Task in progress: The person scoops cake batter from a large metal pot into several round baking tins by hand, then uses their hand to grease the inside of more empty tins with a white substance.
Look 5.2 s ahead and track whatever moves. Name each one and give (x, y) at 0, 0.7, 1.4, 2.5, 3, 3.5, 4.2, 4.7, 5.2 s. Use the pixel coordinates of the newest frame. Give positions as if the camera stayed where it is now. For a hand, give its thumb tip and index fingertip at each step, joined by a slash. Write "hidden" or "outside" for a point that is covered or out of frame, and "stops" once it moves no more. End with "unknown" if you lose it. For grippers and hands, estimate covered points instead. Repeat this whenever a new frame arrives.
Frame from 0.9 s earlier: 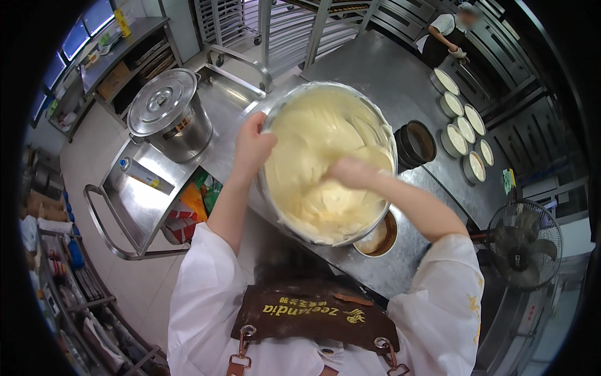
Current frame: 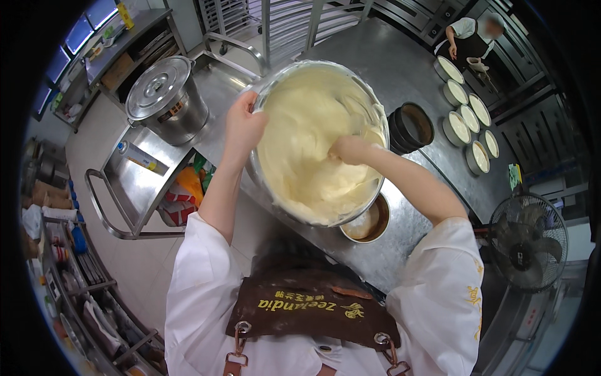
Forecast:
large metal pot of batter: (319, 144) (332, 148) (340, 145) (343, 144) (341, 142) (320, 125) (296, 123) stops
batter-covered scraper: (331, 171) (360, 200) (351, 188) (372, 211) (311, 152) stops
left hand: (263, 116)/(267, 106) (293, 102)/(296, 95) (306, 95)/(311, 86) (313, 89)/(317, 78) (312, 90)/(314, 80) (266, 90)/(267, 82) (234, 146)/(229, 137) (228, 194)/(236, 200) (317, 219)/(317, 224)
right hand: (341, 150)/(331, 151) (371, 180)/(355, 186) (362, 171)/(352, 174) (403, 200)/(386, 202) (356, 163)/(352, 151) (383, 165)/(377, 161) (368, 220)/(359, 213) (356, 217)/(353, 212) (359, 229)/(358, 225)

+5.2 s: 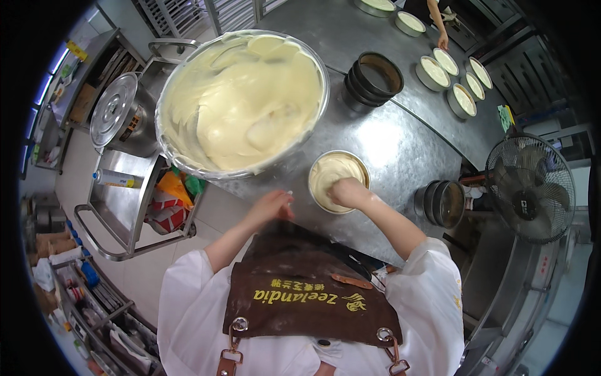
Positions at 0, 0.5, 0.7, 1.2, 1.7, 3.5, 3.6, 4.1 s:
round baking tin with batter: (339, 181) (341, 183) (347, 181) (346, 185) (376, 178) (445, 72) stops
dark empty round baking tin: (449, 204) (449, 204) (449, 204) (449, 204) (449, 204) (417, 143) (415, 141) (415, 137)
dark nested round baking tins: (430, 202) (430, 202) (430, 202) (430, 202) (430, 202) (430, 202) (430, 202) (386, 198)
left hand: (289, 196)/(291, 201) (311, 189)/(306, 191) (316, 182)/(311, 186) (315, 186)/(308, 186) (336, 179)/(337, 180) (397, 139)/(391, 139) (394, 144)/(387, 143) (385, 172)/(388, 168)
right hand: (340, 197)/(338, 193) (358, 175)/(357, 172) (380, 173)/(377, 162) (369, 190)/(368, 185) (416, 174)/(414, 180) (467, 215)/(465, 210) (465, 217)/(464, 212) (457, 205)/(453, 197)

